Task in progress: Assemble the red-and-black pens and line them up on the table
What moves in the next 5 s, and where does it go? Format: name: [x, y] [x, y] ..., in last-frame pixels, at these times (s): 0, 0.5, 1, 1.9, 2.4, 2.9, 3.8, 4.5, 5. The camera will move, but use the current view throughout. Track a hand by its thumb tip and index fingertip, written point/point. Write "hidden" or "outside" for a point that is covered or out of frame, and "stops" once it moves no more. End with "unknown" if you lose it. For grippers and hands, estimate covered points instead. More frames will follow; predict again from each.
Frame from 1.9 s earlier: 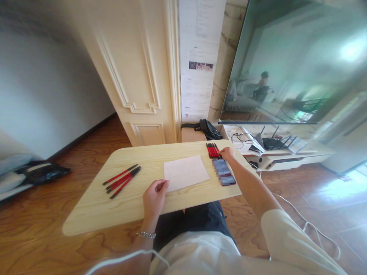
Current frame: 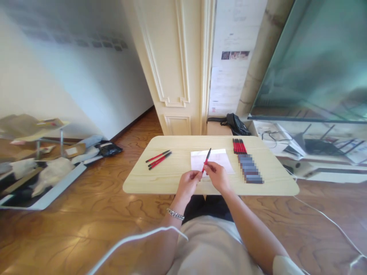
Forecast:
red-and-black pen (red barrel): [205, 163] [215, 165] [216, 165] [219, 165] [211, 169] [210, 176] stops
black pen grip section: [209, 154] [213, 155] [213, 158] [214, 156] [211, 157] [210, 165] [212, 167] [211, 164] [212, 164]
left hand: [202, 173]/[203, 176] [196, 169]/[195, 167] [196, 168]/[196, 168] [195, 169]/[195, 169] [210, 166]/[214, 169] [212, 170]/[213, 174] stops
right hand: [205, 166]/[204, 165] [214, 163]/[215, 163] [220, 160]/[221, 165] [213, 158]/[217, 158] [213, 158]/[209, 162] [210, 158]/[207, 163] [211, 159]/[210, 161] [212, 158]/[209, 160] [210, 160]/[210, 161]

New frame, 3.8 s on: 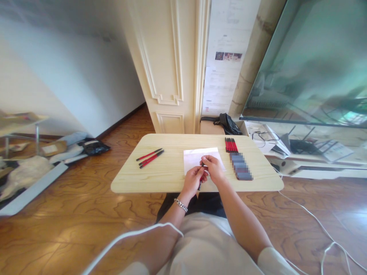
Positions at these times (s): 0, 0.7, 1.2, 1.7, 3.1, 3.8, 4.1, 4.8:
left hand: [204, 168]/[207, 171] [204, 169]/[207, 171] [204, 169]/[206, 170] [204, 169]/[207, 170] [199, 167]/[200, 165] [201, 167]/[202, 166] stops

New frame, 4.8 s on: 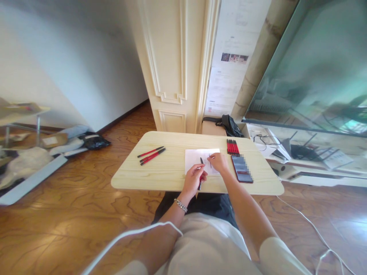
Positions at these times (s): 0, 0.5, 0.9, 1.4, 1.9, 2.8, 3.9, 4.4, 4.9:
red-and-black pen (red barrel): [200, 180] [200, 180] [204, 181] [205, 184] [204, 182] [216, 160] [216, 164] [212, 161] [200, 163]
left hand: [204, 168]/[205, 166] [204, 167]/[203, 163] [207, 169]/[203, 164] [209, 172]/[206, 165] [206, 169]/[205, 167] [200, 168]/[199, 165] [187, 167]/[186, 166] [196, 167]/[195, 164] [201, 165]/[202, 165]
right hand: [209, 158]/[211, 159] [208, 159]/[206, 164] [207, 168]/[203, 173] [210, 163]/[208, 162] [213, 157]/[212, 159] [214, 161]/[216, 161] [215, 157]/[218, 160] [214, 152]/[213, 154] [215, 156]/[212, 155]

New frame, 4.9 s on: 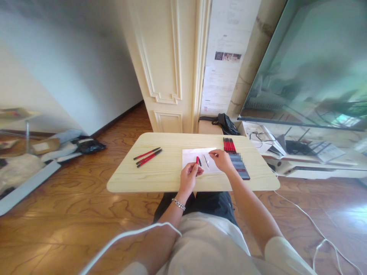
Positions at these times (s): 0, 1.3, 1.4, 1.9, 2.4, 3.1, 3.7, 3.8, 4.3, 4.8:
thin pen ink refill: [206, 160] [206, 160] [206, 160] [206, 160] [206, 162] [206, 150] [202, 152] [201, 153] [200, 155] [197, 154]
right hand: [211, 155]/[209, 155] [207, 157]/[203, 157] [206, 157]/[202, 158] [205, 162]/[200, 161] [206, 159]/[208, 160] [208, 146]/[208, 145] [205, 149]/[205, 148] [202, 152]/[202, 152] [201, 156]/[201, 156] [202, 159]/[201, 161]

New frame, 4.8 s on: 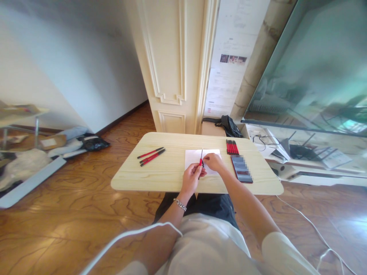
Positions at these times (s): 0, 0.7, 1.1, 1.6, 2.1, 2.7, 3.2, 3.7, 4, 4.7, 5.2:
black pen grip section: [203, 163] [203, 163] [203, 163] [203, 163] [203, 163] [201, 158] [209, 143] [206, 147] [204, 155] stops
right hand: [205, 160]/[204, 162] [204, 161]/[205, 160] [207, 150]/[205, 149] [208, 143]/[207, 142] [204, 151]/[204, 150] [202, 160]/[204, 162] [213, 138]/[213, 134] [209, 143]/[208, 139] [206, 151]/[205, 147] [204, 154]/[205, 155] [207, 152]/[205, 155]

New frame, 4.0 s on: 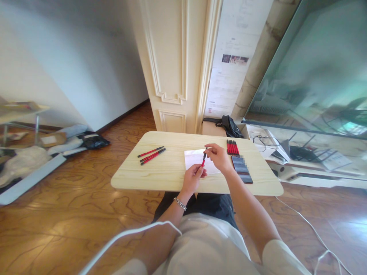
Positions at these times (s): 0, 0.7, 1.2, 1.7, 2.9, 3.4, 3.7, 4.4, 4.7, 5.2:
red-and-black pen (red barrel): [203, 164] [204, 164] [204, 164] [204, 163] [204, 164] [203, 164] [197, 163] [215, 162] [220, 166] [219, 167]
black pen grip section: [205, 155] [207, 157] [206, 157] [206, 156] [205, 157] [205, 156] [193, 155] [209, 167] [213, 172] [213, 172]
left hand: [203, 168]/[204, 167] [206, 170]/[204, 169] [205, 169]/[204, 169] [205, 169]/[204, 169] [205, 169]/[204, 169] [204, 168]/[203, 168] [200, 166]/[199, 164] [197, 167]/[197, 163] [192, 167]/[192, 165] [191, 169]/[193, 166]
right hand: [206, 151]/[205, 147] [205, 154]/[206, 155] [208, 152]/[205, 156] [207, 153]/[207, 156] [207, 153]/[203, 155] [207, 154]/[204, 155] [210, 164]/[208, 166] [223, 154]/[222, 156] [233, 155]/[226, 162] [230, 156]/[225, 162]

